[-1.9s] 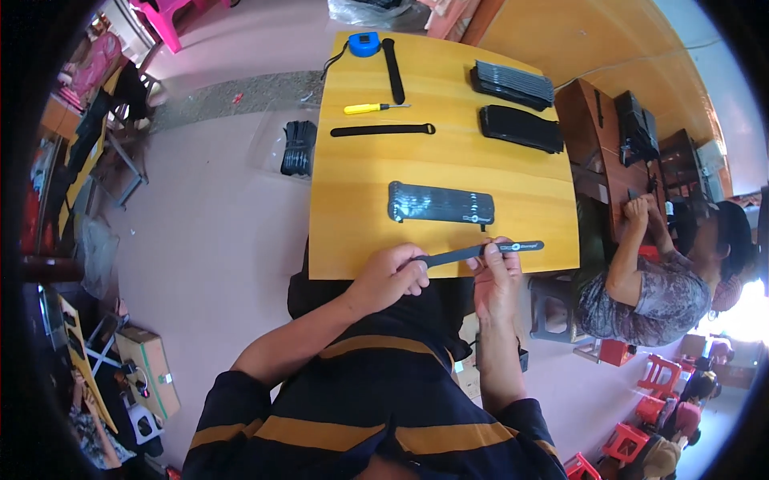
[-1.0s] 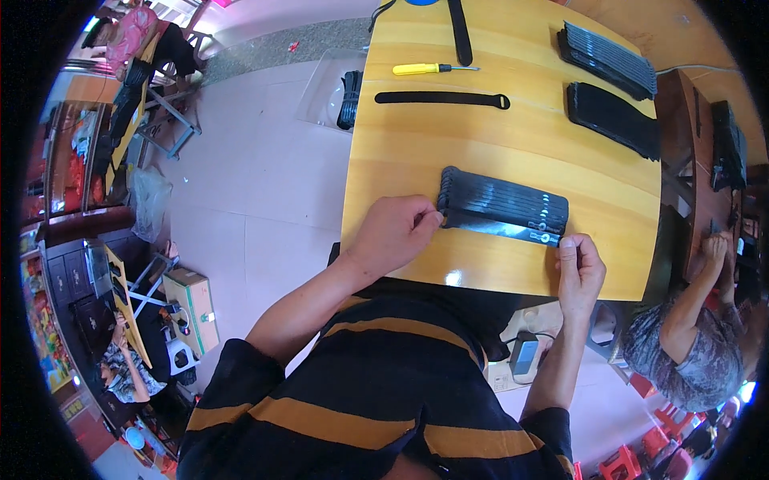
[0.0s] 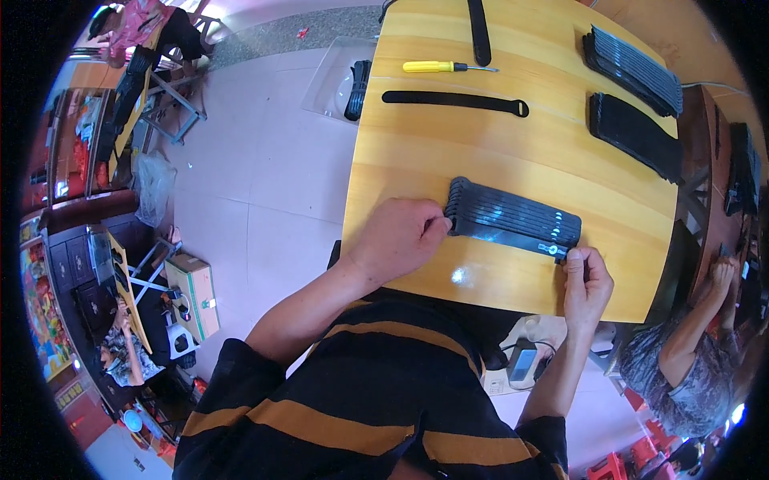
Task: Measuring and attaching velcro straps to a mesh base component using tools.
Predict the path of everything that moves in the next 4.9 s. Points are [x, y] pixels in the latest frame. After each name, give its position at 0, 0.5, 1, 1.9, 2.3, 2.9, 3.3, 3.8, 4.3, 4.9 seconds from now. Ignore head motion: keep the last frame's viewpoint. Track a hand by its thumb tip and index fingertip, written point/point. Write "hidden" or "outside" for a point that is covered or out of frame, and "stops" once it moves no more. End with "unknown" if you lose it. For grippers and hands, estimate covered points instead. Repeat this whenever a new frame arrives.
left hand: [446, 221]/[435, 229] [449, 221]/[434, 228] [446, 220]/[432, 228] [445, 219]/[432, 225] [444, 218]/[431, 225] [448, 218]/[433, 223] [446, 217]/[434, 222] [446, 216]/[431, 221] [450, 214]/[436, 219] [520, 189]/[529, 167]
right hand: [573, 250]/[568, 260] [573, 248]/[569, 259] [573, 247]/[568, 261] [570, 246]/[567, 256] [567, 245]/[567, 257] [572, 244]/[570, 256] [571, 243]/[568, 254] [572, 244]/[570, 256] [569, 244]/[581, 253] [530, 179]/[554, 150]

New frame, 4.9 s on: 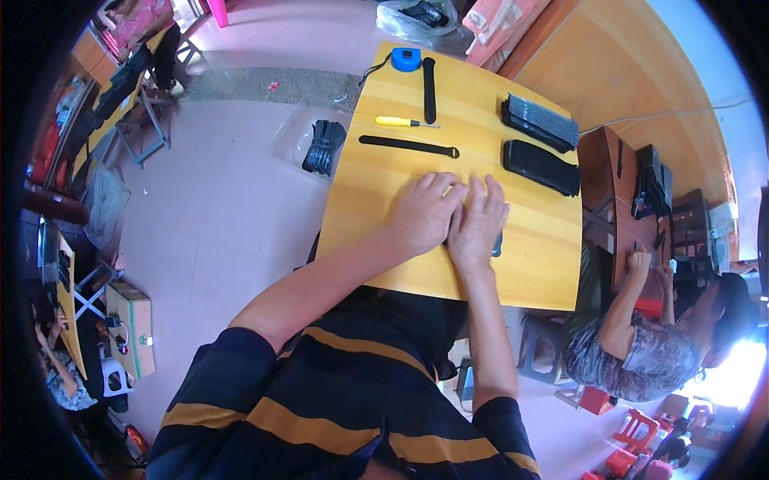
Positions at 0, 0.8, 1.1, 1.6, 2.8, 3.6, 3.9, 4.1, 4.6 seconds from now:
black velcro strap: [408, 145] [408, 145] [408, 145] [408, 145] [408, 144] [350, 180] [335, 181] [337, 183] [419, 256]
left hand: [454, 205]/[460, 189] [444, 208]/[459, 190] [465, 213]/[471, 194] [470, 227]/[472, 203] [427, 167]/[423, 141] [363, 182]/[363, 168] [333, 184]/[330, 170] [332, 189]/[338, 177] [414, 270]/[423, 261]
right hand: [460, 203]/[477, 179] [509, 219]/[521, 202] [512, 217]/[526, 201] [495, 212]/[506, 195] [524, 241]/[537, 227] [467, 236]/[476, 218] [443, 233]/[449, 215] [417, 234]/[411, 222] [438, 239]/[419, 237]

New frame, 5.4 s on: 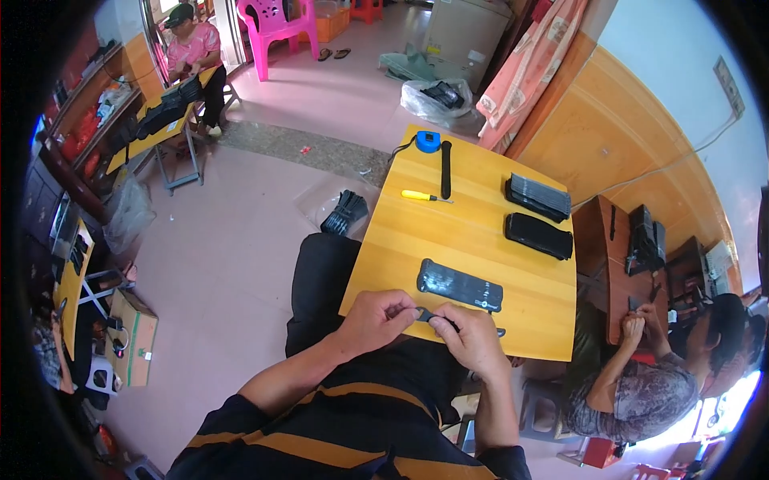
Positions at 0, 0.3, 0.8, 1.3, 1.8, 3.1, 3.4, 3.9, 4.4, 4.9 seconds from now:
black velcro strap: [457, 323] [447, 309] [454, 304] stops
left hand: [415, 314]/[412, 315] [404, 293]/[402, 300] [411, 293]/[405, 297] [413, 292]/[406, 297] [413, 292]/[405, 296] [414, 293]/[405, 297] [411, 295]/[402, 298] [411, 295]/[402, 298] [412, 292]/[402, 296] [409, 289]/[400, 290]
right hand: [435, 321]/[437, 319] [483, 322]/[485, 325] [496, 315]/[498, 318] [496, 316]/[498, 317] [497, 316]/[499, 320] [496, 316]/[500, 321] [495, 317]/[499, 321] [494, 315]/[499, 320] [495, 314]/[498, 318] [501, 312]/[513, 312]

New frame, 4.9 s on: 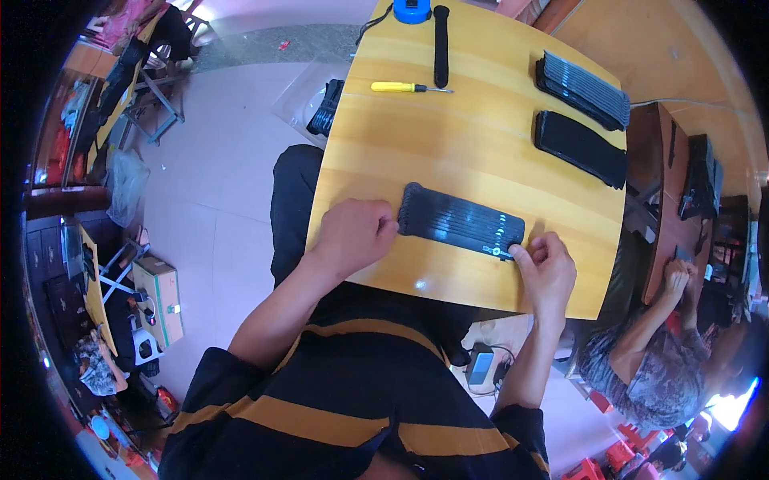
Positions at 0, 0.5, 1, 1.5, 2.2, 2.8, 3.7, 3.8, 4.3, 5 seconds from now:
blue tape measure: [411, 10] [411, 10] [411, 10] [411, 10] [411, 10] [411, 10] [405, 5] [409, 9] [326, 180] [384, 312]
left hand: [392, 223]/[380, 225] [483, 207]/[496, 178] [462, 210]/[460, 161] [455, 197]/[454, 145] [485, 221]/[487, 181] [470, 223]/[479, 183] [415, 26]/outside [412, 26]/outside [312, 203]/[347, 143] [389, 326]/[395, 281]
right hand: [520, 251]/[536, 252] [486, 194]/[500, 168] [490, 195]/[506, 171] [500, 192]/[516, 170] [524, 204]/[545, 188] [495, 195]/[518, 177] [492, 201]/[516, 181] [494, 205]/[519, 185] [461, 206]/[472, 189] [439, 253]/[432, 259]

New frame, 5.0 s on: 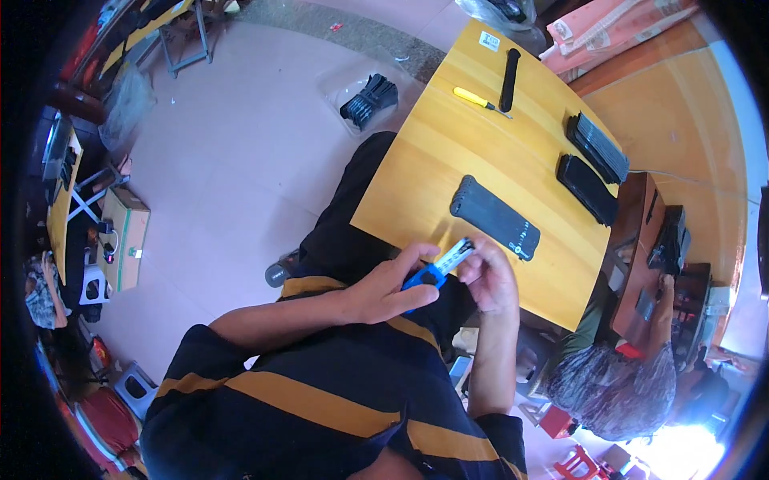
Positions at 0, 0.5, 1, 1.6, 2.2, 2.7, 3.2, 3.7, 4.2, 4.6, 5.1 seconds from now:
blue tape measure: [423, 283] [418, 289] [430, 283] [430, 284] [431, 284] [430, 284] [430, 285] [429, 283] [442, 278] [421, 260] [412, 121]
left hand: [432, 293]/[437, 256] [419, 254]/[441, 266] [424, 248]/[445, 260] [427, 253]/[445, 262] [428, 253]/[447, 260] [428, 257]/[446, 261] [427, 257]/[444, 260] [427, 254]/[445, 260] [444, 257]/[459, 255] [419, 243]/[433, 234] [426, 132]/[414, 93]
right hand: [481, 238]/[472, 243] [499, 199]/[494, 202] [488, 190]/[490, 188] [490, 192]/[491, 191] [489, 192]/[491, 189] [490, 192]/[491, 190] [489, 193]/[490, 190] [488, 193]/[490, 191] [505, 206]/[509, 203] [448, 252]/[450, 244] [482, 248]/[488, 243]

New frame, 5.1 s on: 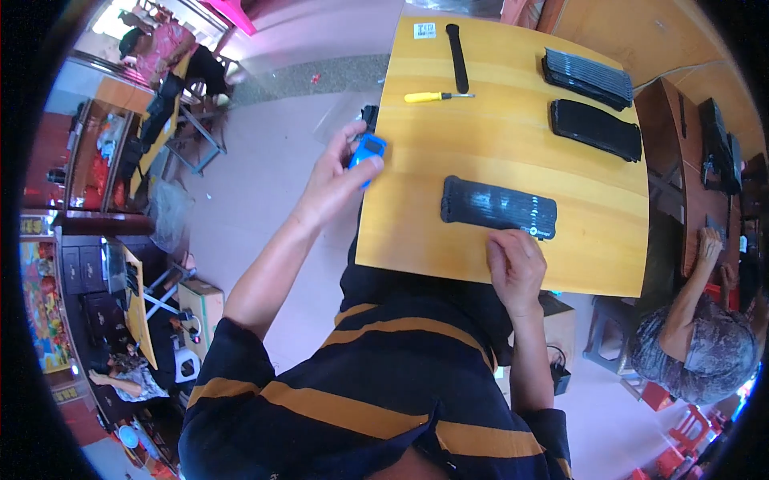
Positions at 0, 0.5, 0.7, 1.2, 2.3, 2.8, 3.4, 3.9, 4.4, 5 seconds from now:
panel of layered black straps: [499, 208] [499, 208] [499, 208] [499, 208] [521, 202] [562, 187] [566, 181] [646, 174] [569, 215] [539, 227]
blue tape measure: [367, 155] [399, 56] [414, 51] stops
left hand: [380, 160]/[364, 126] [415, 71]/[391, 42] [424, 65]/[407, 35] [438, 157]/[404, 164] [514, 177]/[491, 189] [521, 177]/[505, 194] [522, 257]/[539, 237] [525, 255]/[539, 236] [531, 215]/[531, 189] [504, 222]/[487, 224]
right hand: [493, 242]/[496, 237] [506, 238]/[509, 228] [504, 240]/[506, 232] [503, 239]/[506, 233] [520, 237]/[537, 222] [550, 191]/[558, 186] [553, 182]/[559, 189] [661, 168]/[662, 163] [596, 211]/[595, 195] [592, 231]/[594, 222]

